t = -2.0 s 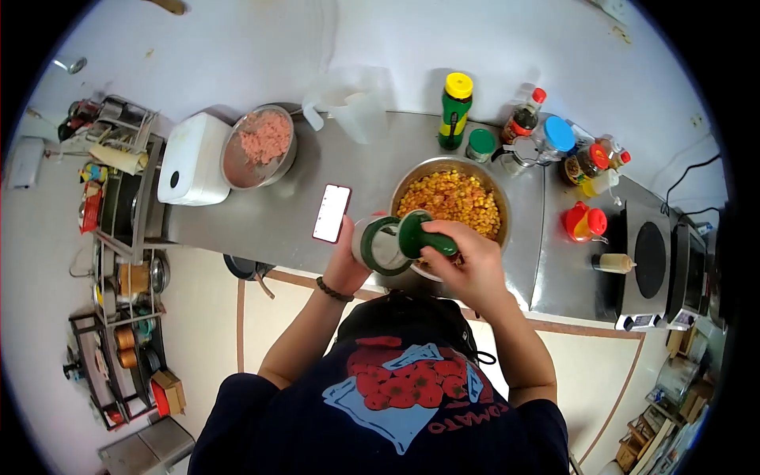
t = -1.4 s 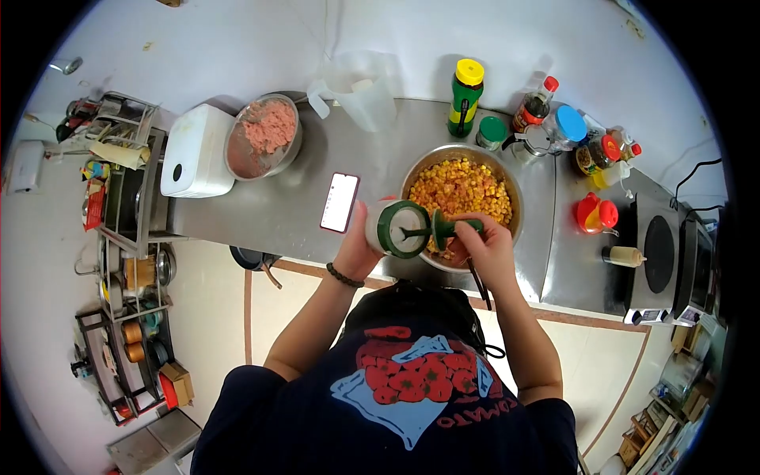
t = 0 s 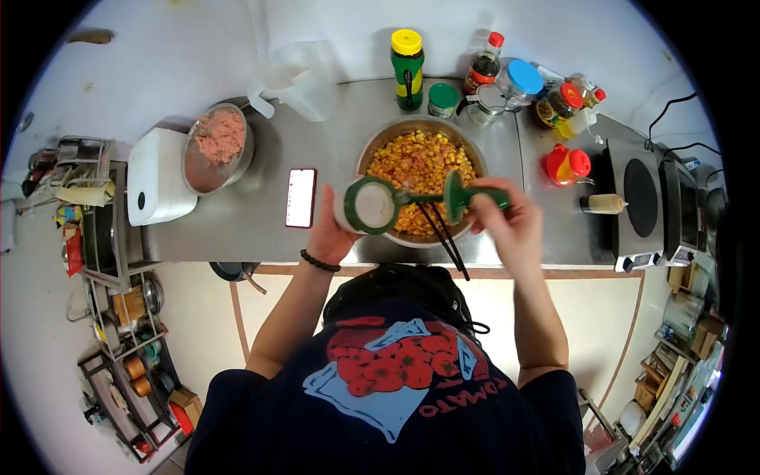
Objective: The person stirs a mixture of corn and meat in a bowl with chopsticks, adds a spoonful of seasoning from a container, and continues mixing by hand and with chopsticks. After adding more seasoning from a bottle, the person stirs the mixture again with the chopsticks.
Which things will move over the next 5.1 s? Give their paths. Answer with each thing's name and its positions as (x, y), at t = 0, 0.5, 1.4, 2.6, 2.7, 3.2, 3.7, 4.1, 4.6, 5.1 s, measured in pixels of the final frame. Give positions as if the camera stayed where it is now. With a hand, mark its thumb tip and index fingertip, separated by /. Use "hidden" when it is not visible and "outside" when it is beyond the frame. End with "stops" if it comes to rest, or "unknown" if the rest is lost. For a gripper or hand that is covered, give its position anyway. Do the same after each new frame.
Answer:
glass seasoning jar with green rim: (366, 205) (368, 203) (414, 205) (515, 156) stops
green lid with attached spoon: (456, 197) (429, 198) (449, 203) (523, 152) stops
squeeze bottle of brown sauce: (604, 204) (604, 204) (604, 204) (617, 193) (584, 182) (488, 204) (485, 238) (559, 227) (564, 203) (564, 203)
pair of black chopsticks: (445, 240) (445, 240) (445, 240) (445, 240) (445, 240) (445, 240) (445, 240) (445, 240) (445, 240) (497, 173)
left hand: (322, 185)/(364, 180) (324, 185)/(364, 179) (409, 176)/(456, 188) (308, 210)/(314, 206) (299, 215)/(306, 209) (259, 246)/(270, 237) (263, 237)/(273, 230) (287, 225)/(298, 219) (333, 209)/(335, 204) (361, 155)/(357, 152)
right hand: (475, 201)/(472, 186) (446, 193)/(441, 188) (451, 218)/(481, 163) (600, 190)/(618, 187) (581, 195)/(596, 171) (511, 222)/(508, 194) (490, 261)/(505, 228) (546, 222)/(569, 219) (472, 259)/(473, 230) (483, 166)/(483, 160)

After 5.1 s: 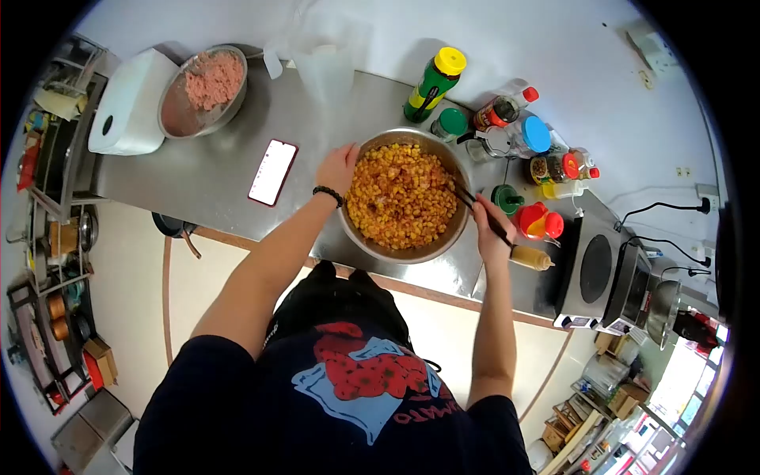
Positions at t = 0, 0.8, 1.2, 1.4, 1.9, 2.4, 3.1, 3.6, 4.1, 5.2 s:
pair of black chopsticks: (484, 215) (490, 216) (414, 248) (436, 199) (431, 192) (439, 245) (451, 201) (428, 259) (399, 265) (414, 254)
steel bowl of corn and meat: (404, 196) (401, 195) (402, 195) (402, 195) (402, 194) (404, 196) (402, 195) (402, 195) (403, 194) (392, 179)
left hand: (355, 150)/(350, 145) (357, 151)/(353, 148) (355, 150)/(354, 147) (357, 150)/(355, 147) (355, 149)/(354, 147) (356, 150)/(354, 148) (356, 149)/(355, 147) (355, 148)/(355, 146) (354, 146)/(353, 147) (331, 160)/(325, 157)
right hand: (475, 204)/(476, 198) (482, 212)/(483, 205) (412, 235)/(410, 229) (426, 188)/(428, 183) (421, 176)/(422, 173) (430, 233)/(427, 223) (440, 187)/(443, 178) (417, 253)/(412, 244) (392, 263)/(381, 254) (402, 242)/(402, 234)

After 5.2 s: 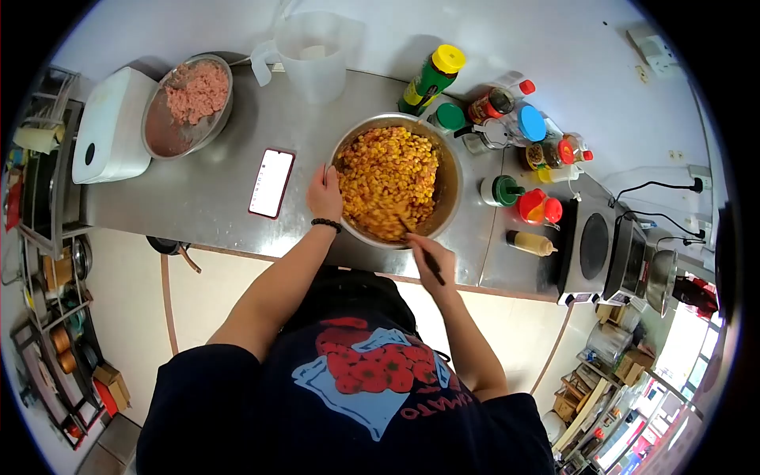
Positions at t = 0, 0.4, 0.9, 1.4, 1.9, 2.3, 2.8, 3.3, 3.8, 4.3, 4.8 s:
pair of black chopsticks: (425, 254) (432, 191) (393, 227) (468, 188) (395, 232) (478, 215) (373, 256) (439, 188) (383, 247) (474, 225) (431, 249)
right hand: (414, 245)/(413, 237) (428, 187)/(422, 175) (387, 215)/(379, 207) (462, 174)/(456, 171) (388, 225)/(383, 214) (473, 206)/(473, 198) (366, 249)/(358, 240) (424, 173)/(419, 169) (378, 244)/(371, 236) (461, 211)/(461, 203) (417, 241)/(412, 231)

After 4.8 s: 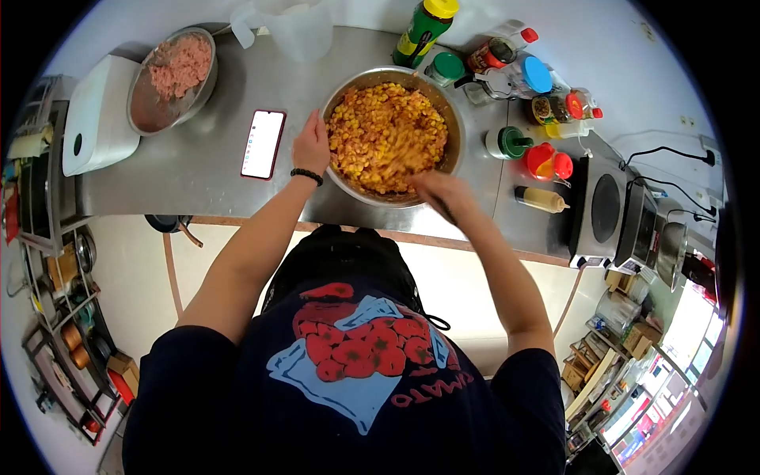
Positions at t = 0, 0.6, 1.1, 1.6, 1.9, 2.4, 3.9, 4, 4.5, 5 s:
pair of black chopsticks: (435, 201) (400, 193) (425, 54) (475, 184) (414, 154) (474, 132) (442, 162) (395, 176) (439, 131) (402, 205)
left hand: (320, 120)/(316, 109) (319, 115)/(318, 109) (351, 78)/(355, 79) (364, 122)/(377, 107) (372, 73)/(372, 69) (332, 78)/(327, 78) (314, 117)/(311, 115) (314, 117)/(312, 115) unknown
right hand: (418, 192)/(413, 181) (397, 197)/(390, 191) (412, 46)/(412, 52) (468, 175)/(467, 168) (397, 161)/(392, 151) (463, 131)/(461, 125) (430, 143)/(430, 135) (379, 163)/(378, 158) (421, 131)/(419, 123) (392, 198)/(380, 189)

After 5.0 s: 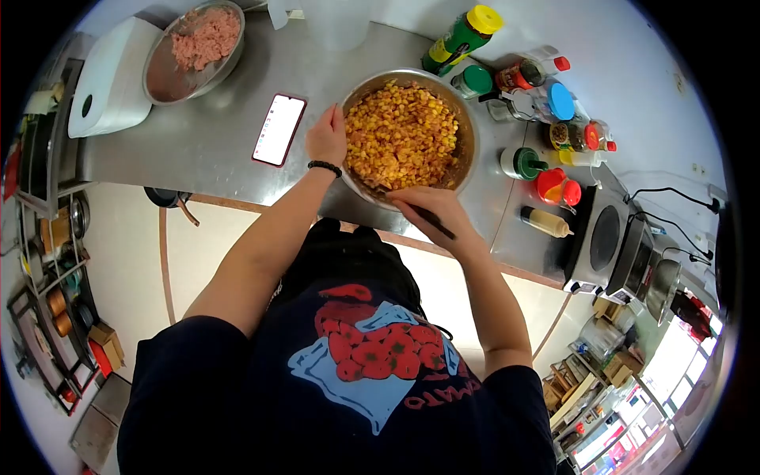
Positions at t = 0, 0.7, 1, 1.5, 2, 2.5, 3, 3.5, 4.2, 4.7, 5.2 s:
pair of black chopsticks: (419, 213) (392, 194) (478, 206) (444, 159) (483, 218) (496, 144) (480, 214) (485, 197) (556, 185) (541, 218) (451, 116)
left hand: (340, 109)/(335, 104) (339, 111)/(334, 105) (338, 110)/(334, 105) (339, 111)/(336, 106) (340, 108)/(333, 103) (318, 112)/(320, 111) (312, 131)/(310, 120) (377, 111)/(379, 100) (489, 158)/(472, 154) (400, 145)/(402, 113) (324, 57)/(354, 70)
right hand: (410, 204)/(400, 193) (386, 186)/(382, 183) (466, 191)/(463, 180) (432, 146)/(431, 137) (469, 201)/(470, 192) (482, 130)/(484, 124) (473, 200)/(472, 190) (483, 179)/(486, 177) (576, 180)/(561, 181) (564, 219)/(548, 214) (454, 113)/(450, 110)

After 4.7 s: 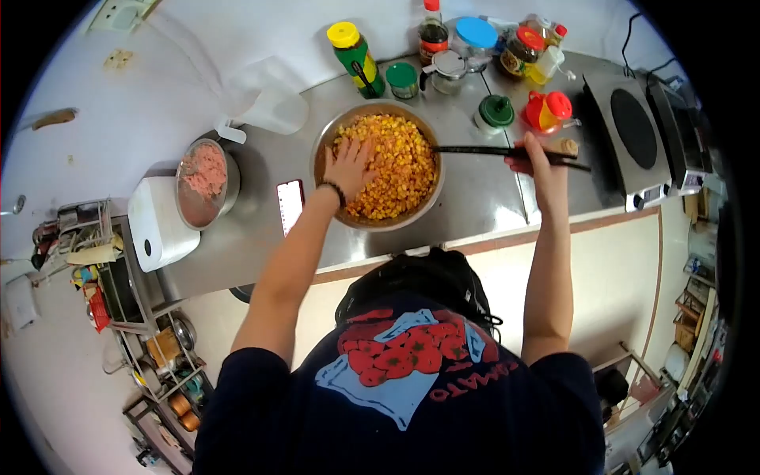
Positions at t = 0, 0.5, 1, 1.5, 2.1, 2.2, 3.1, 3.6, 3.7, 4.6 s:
pair of black chopsticks: (511, 152) (357, 133) (413, 92) (438, 218) (433, 119) (451, 146) (413, 215) (395, 231) (382, 213) (382, 198)
steel bowl of corn and meat: (379, 165) (379, 165) (376, 166) (379, 177) (375, 176) (370, 167) (361, 161) stops
left hand: (374, 173)/(362, 147) (268, 151)/(299, 143) (322, 110)/(324, 110) (309, 203)/(322, 201) (344, 97)/(347, 102) (315, 109)/(320, 114) (276, 199)/(288, 193) (287, 215)/(302, 209) (282, 219)/(297, 212) (282, 231)/(299, 223)
right hand: (531, 136)/(518, 143) (353, 131)/(356, 129) (405, 89)/(415, 88) (423, 209)/(426, 204) (422, 116)/(430, 114) (438, 142)/(444, 139) (398, 207)/(392, 197) (387, 228)/(383, 221) (374, 212)/(368, 206) (388, 204)/(381, 197)

